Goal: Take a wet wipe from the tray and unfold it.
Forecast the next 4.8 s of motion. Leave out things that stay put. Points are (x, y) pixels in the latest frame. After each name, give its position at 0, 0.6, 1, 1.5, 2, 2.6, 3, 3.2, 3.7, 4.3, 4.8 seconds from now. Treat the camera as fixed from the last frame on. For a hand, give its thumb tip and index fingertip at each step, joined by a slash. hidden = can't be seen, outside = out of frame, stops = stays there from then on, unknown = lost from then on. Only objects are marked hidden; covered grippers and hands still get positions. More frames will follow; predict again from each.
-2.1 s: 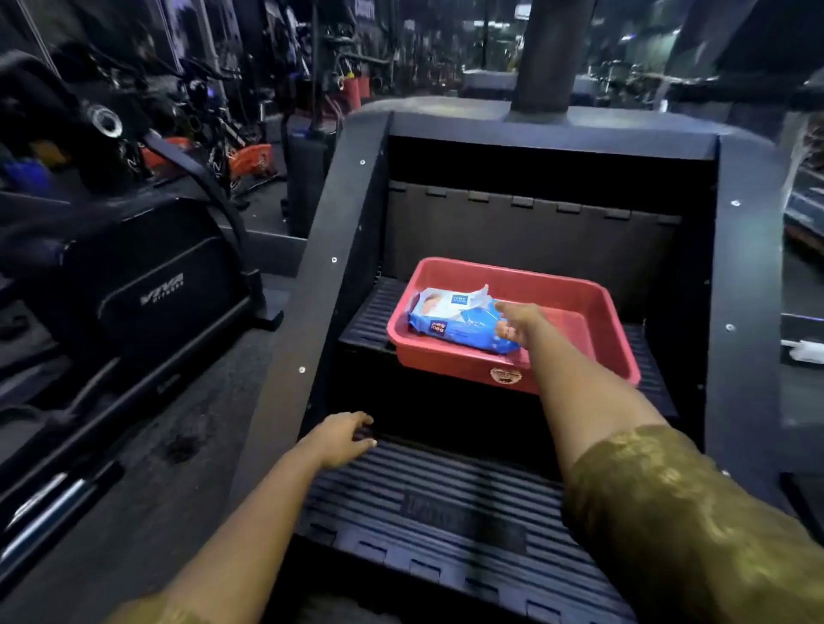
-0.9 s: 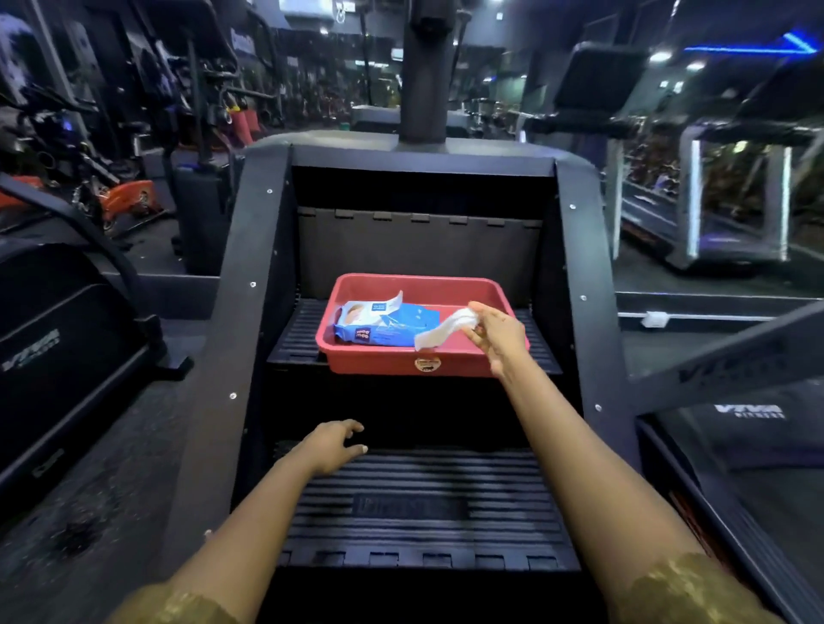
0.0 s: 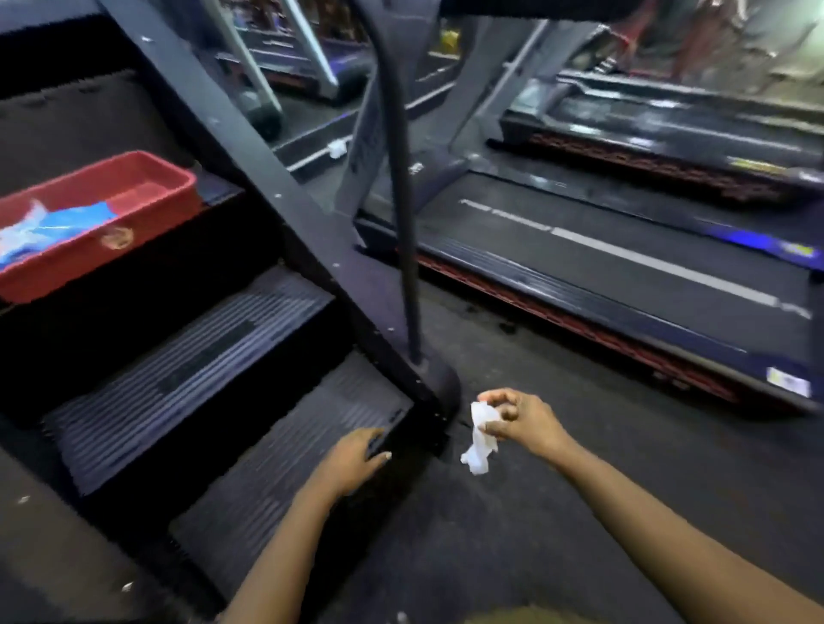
white wet wipe: (482, 437) (737, 377) (618, 272) (477, 172) (400, 109) (392, 62) (390, 60) (390, 57) (400, 65) stops
left hand: (399, 449)/(393, 425) (611, 378)/(594, 360) (534, 307)/(518, 300) (437, 209)/(425, 204) (385, 107)/(380, 103) (394, 48)/(404, 55) (392, 42)/(402, 54) (392, 42)/(404, 56) (399, 59)/(404, 37) (399, 72)/(406, 53) (400, 58)/(408, 63)
right hand: (492, 432)/(488, 407) (740, 365)/(735, 351) (612, 259)/(607, 250) (474, 165)/(469, 160) (395, 102)/(393, 98) (397, 54)/(403, 48) (405, 48)/(412, 44) (401, 40)/(411, 41) (408, 57)/(423, 56) (402, 64)/(414, 66) (392, 72)/(395, 51)

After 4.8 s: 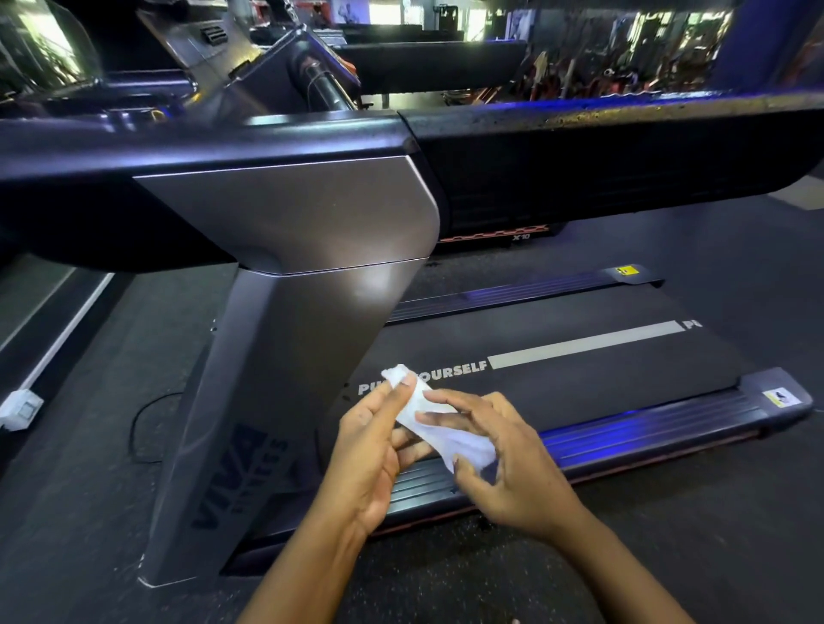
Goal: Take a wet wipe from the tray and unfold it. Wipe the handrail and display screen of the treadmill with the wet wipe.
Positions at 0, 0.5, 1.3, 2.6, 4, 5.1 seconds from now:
white wet wipe: (438, 419) (440, 410) (543, 259) (456, 103) (580, 114) (597, 106)
left hand: (417, 387)/(429, 379) (437, 383)/(432, 319) (497, 240)/(503, 217) (417, 176)/(401, 111) (496, 168)/(537, 78) (499, 169)/(543, 72)
right hand: (453, 452)/(426, 393) (442, 402)/(467, 365) (544, 233)/(540, 234) (473, 127)/(446, 98) (598, 172)/(582, 103) (644, 143)/(603, 94)

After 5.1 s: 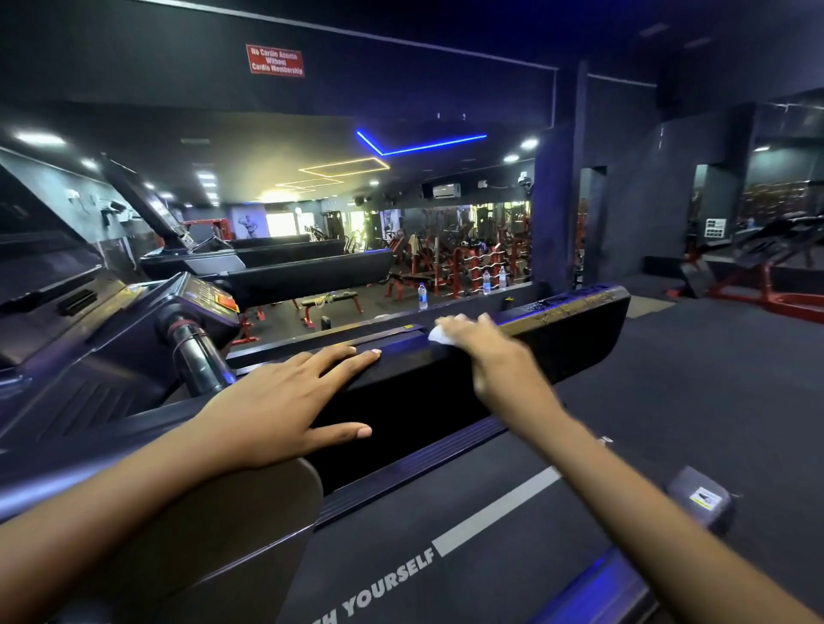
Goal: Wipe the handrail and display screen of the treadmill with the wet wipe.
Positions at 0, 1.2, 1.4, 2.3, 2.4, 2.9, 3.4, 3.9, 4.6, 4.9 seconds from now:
white wet wipe: (445, 333) (576, 297) (505, 312) (589, 303) (607, 296) (574, 292) (623, 295) (622, 349) (617, 324) (575, 348)
left hand: (363, 443)/(386, 340) (471, 387)/(481, 314) (491, 378)/(496, 311) (523, 364)/(527, 304) (524, 364)/(529, 306) (527, 367)/(534, 302) (531, 366)/(538, 304) stops
right hand: (491, 358)/(448, 324) (604, 326)/(573, 290) (536, 332)/(495, 309) (608, 332)/(590, 295) (623, 329)/(608, 289) (605, 307)/(572, 289) (630, 324)/(624, 289) (634, 362)/(630, 331) (630, 346)/(628, 316) (578, 365)/(576, 341)

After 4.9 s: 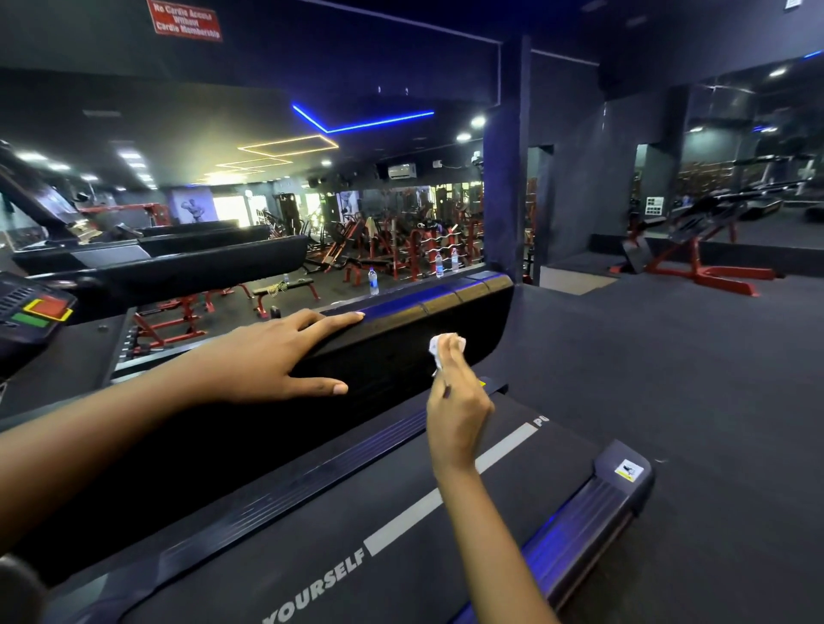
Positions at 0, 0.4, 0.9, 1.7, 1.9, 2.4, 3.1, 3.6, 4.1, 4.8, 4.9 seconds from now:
white wet wipe: (444, 349) (491, 312) (492, 332) (460, 357) (384, 389) (410, 326) (404, 359) (430, 385) (293, 443) (177, 411) (256, 362)
left hand: (343, 393)/(368, 304) (342, 390)/(368, 303) (343, 393)/(369, 305) (343, 391)/(369, 306) (343, 390)/(368, 307) (302, 395)/(323, 307) (201, 448)/(266, 335) (202, 448)/(269, 333) (236, 435)/(278, 334) outside/(81, 369) outside/(51, 383)
right hand: (447, 369)/(445, 341) (488, 321)/(488, 297) (491, 341)/(493, 318) (460, 367)/(463, 342) (384, 391)/(384, 366) (407, 345)/(401, 315) (404, 376)/(408, 341) (426, 400)/(429, 367) (296, 461)/(292, 420) (201, 427)/(193, 382) (278, 384)/(267, 347)

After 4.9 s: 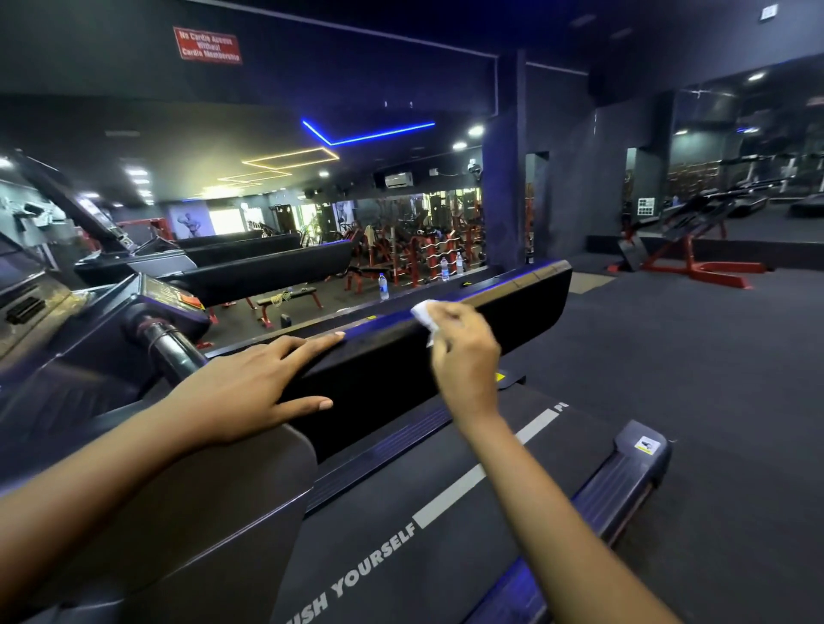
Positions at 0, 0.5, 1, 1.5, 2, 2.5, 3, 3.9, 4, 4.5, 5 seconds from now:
white wet wipe: (426, 318) (355, 350) (401, 363) (466, 367) (404, 429) (400, 391) (394, 329) (301, 410) (291, 422) (317, 451) (348, 455)
left hand: (327, 406)/(345, 320) (313, 419)/(351, 323) (265, 437)/(307, 338) (255, 441)/(303, 337) (257, 442)/(305, 340) (254, 443)/(305, 338) (255, 442)/(298, 332) (241, 455)/(290, 347) (242, 455)/(289, 349) (247, 452)/(290, 349) (254, 446)/(290, 347)
right hand: (447, 330)/(429, 308) (369, 365)/(349, 343) (401, 375)/(400, 347) (471, 388)/(468, 355) (411, 443)/(407, 409) (393, 409)/(396, 380) (396, 349)/(387, 322) (302, 425)/(295, 390) (303, 435)/(290, 400) (330, 460)/(315, 428) (349, 468)/(348, 428)

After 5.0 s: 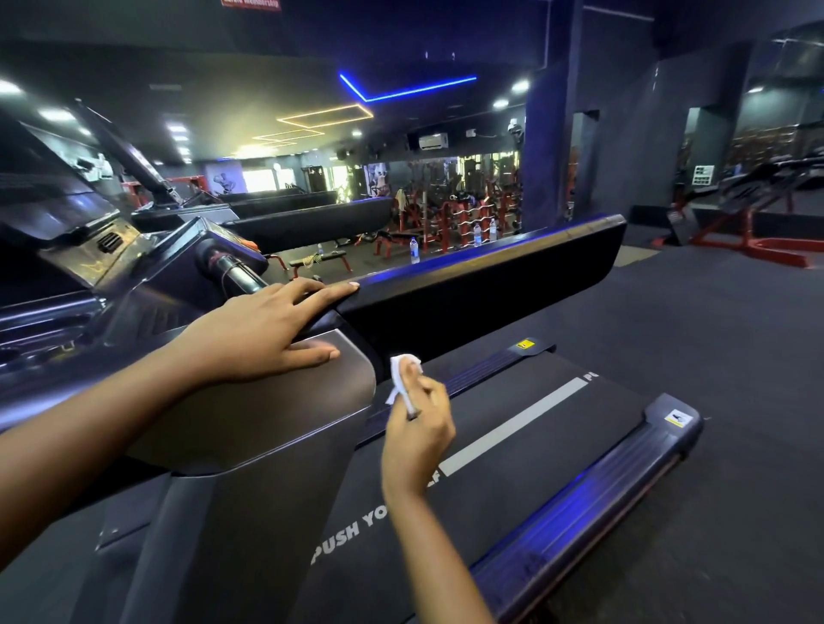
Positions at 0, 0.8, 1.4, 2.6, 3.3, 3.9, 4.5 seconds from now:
white wet wipe: (403, 380) (474, 351) (549, 318) (517, 334) (626, 245) (633, 260) (614, 255)
left hand: (333, 353)/(359, 273) (436, 315)/(452, 254) (475, 294)/(489, 231) (533, 278)/(537, 229) (582, 263)/(592, 213) (610, 252)/(606, 203) (610, 250)/(605, 213)
right hand: (403, 392)/(405, 356) (479, 360)/(490, 334) (553, 326)/(561, 306) (523, 343)/(534, 315) (628, 261)/(626, 234) (633, 265)/(641, 239) (603, 271)/(615, 241)

